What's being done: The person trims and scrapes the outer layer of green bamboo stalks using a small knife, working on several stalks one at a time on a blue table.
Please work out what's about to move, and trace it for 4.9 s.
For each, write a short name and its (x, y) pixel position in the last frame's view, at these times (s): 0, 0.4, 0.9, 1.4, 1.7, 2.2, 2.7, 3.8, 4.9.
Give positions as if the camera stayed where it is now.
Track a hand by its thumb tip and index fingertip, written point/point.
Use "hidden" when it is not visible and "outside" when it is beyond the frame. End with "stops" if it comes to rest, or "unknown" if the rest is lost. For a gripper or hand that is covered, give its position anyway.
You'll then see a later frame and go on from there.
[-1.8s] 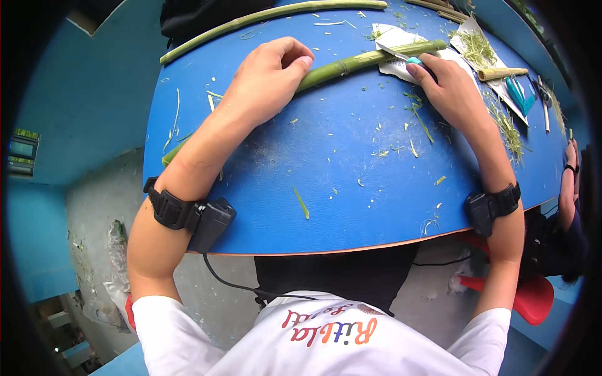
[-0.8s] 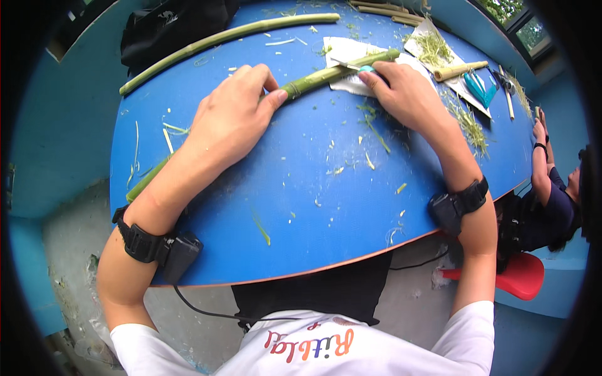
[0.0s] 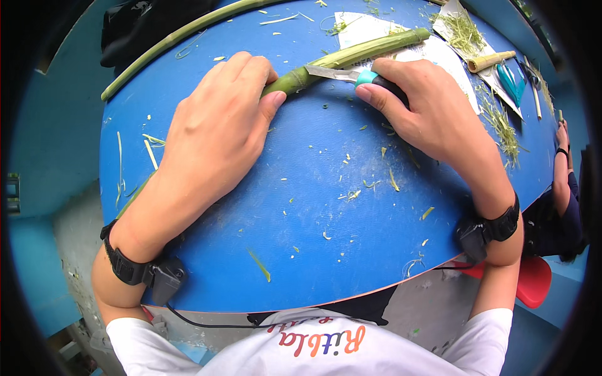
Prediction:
green bamboo stalk: (287, 84) (280, 89) (282, 55) (274, 56) (270, 52) (274, 49) hidden (257, 64) (266, 68)
small knife with teal and black handle: (365, 78) (413, 39) (358, 45) (348, 51) (387, 22) (349, 55) (356, 40) (328, 54) (369, 37)
left hand: (276, 95)/(264, 86) (269, 99)/(256, 89) (270, 64)/(260, 57) (262, 67)/(253, 57) (262, 63)/(252, 54) (266, 55)/(257, 46) unknown
right hand: (367, 91)/(392, 90) (409, 46)/(426, 60) (359, 51)/(383, 58) (351, 61)/(378, 64) (389, 24)/(407, 34) (352, 67)/(378, 71) (357, 52)/(381, 55) (330, 64)/(355, 70) (368, 46)/(384, 59)

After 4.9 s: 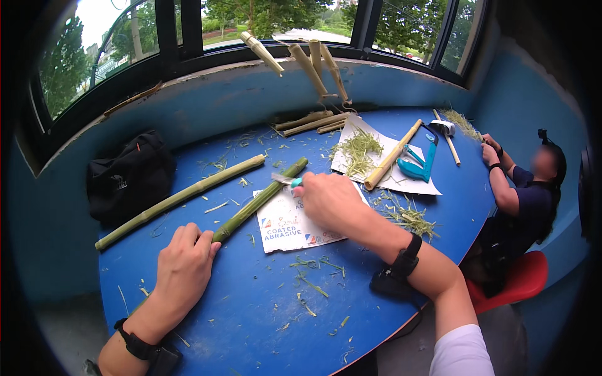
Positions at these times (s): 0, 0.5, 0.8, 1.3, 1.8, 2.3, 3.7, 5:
green bamboo stalk: (223, 233) (226, 233) (226, 233) (226, 231) (226, 232) (225, 232) (228, 231) (238, 228)
small knife with teal and black handle: (296, 183) (275, 214) (269, 229) (318, 169) (317, 170) (320, 167) (281, 210) (280, 211)
right hand: (296, 193)/(314, 197) (281, 224)/(298, 221) (274, 240)/(293, 237) (320, 174)/(335, 181) (319, 178)/(334, 183) (323, 175)/(338, 178) (286, 218)/(302, 216) (284, 218)/(301, 216)

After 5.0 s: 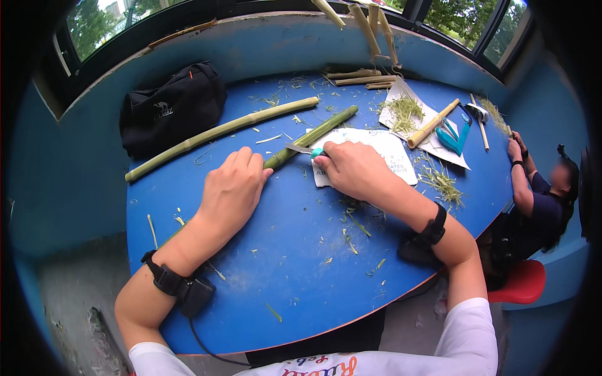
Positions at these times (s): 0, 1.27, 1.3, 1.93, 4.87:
small knife with teal and black handle: (317, 153) (345, 128) (350, 125) (337, 136) (335, 141)
right hand: (321, 160)/(336, 162) (345, 137)/(361, 142) (350, 134)/(365, 139) (339, 144)/(351, 138) (338, 149)/(356, 154)

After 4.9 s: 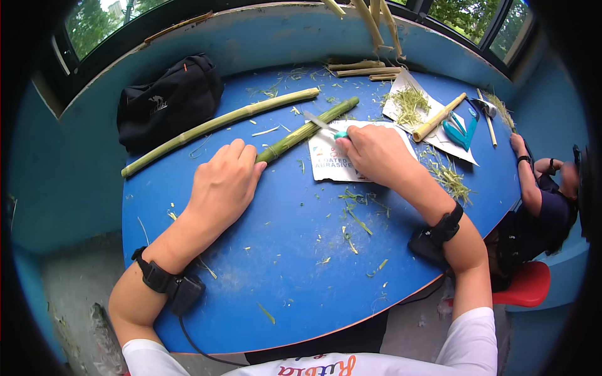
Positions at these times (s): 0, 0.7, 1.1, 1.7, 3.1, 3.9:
green bamboo stalk: (266, 156) (268, 157) (269, 154) (271, 152) (280, 156) (278, 151)
small knife with teal and black handle: (340, 135) (330, 149) (360, 120) (332, 136) (323, 154) (334, 137)
left hand: (262, 168)/(249, 166) (264, 166)/(251, 164) (264, 165)/(251, 163) (267, 163)/(254, 161) (274, 165)/(265, 160) (274, 157)/(259, 161)
right hand: (342, 143)/(361, 149) (334, 156)/(352, 158) (362, 125)/(377, 136) (335, 144)/(352, 147) (327, 162)/(349, 163) (333, 146)/(356, 149)

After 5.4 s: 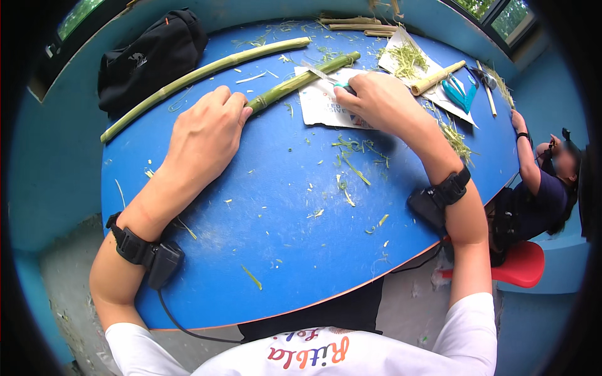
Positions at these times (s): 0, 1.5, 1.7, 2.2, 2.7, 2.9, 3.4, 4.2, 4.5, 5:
small knife with teal and black handle: (340, 86) (354, 83) (347, 86) (348, 88) (358, 76) (352, 85) (360, 82) (353, 84) (357, 75) (348, 85)
right hand: (341, 90)/(366, 98) (350, 86)/(373, 97) (344, 91)/(367, 101) (343, 90)/(367, 101) (355, 80)/(376, 91) (350, 88)/(372, 101) (356, 85)/(377, 100) (352, 87)/(371, 101) (353, 82)/(374, 94) (348, 88)/(370, 99)

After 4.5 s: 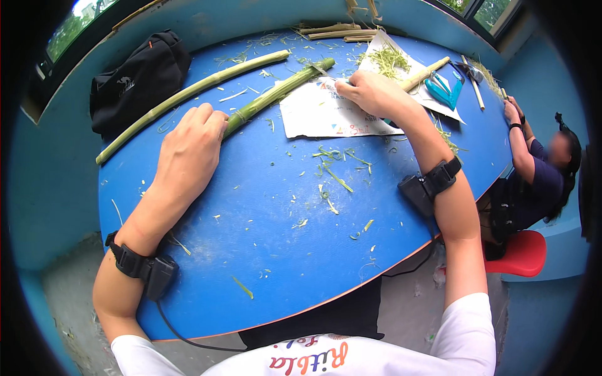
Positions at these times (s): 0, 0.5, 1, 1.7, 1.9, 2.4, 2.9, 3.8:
green bamboo stalk: (235, 120) (235, 121) (237, 122) (244, 124) (247, 124) (253, 122) (240, 123) (233, 121)
small knife with teal and black handle: (340, 82) (331, 92) (323, 96) (326, 95) (334, 90) (360, 79) (331, 87) (344, 83)
left hand: (225, 126)/(222, 123) (228, 129)/(223, 125) (228, 129)/(223, 124) (234, 137)/(230, 128) (238, 135)/(234, 126) (240, 134)/(235, 126) (230, 132)/(226, 124) (225, 129)/(219, 124)
right hand: (336, 89)/(359, 99) (331, 96)/(355, 105) (321, 100)/(348, 108) (323, 100)/(352, 110) (329, 96)/(353, 103) (351, 82)/(373, 95) (324, 95)/(351, 102) (338, 88)/(365, 101)

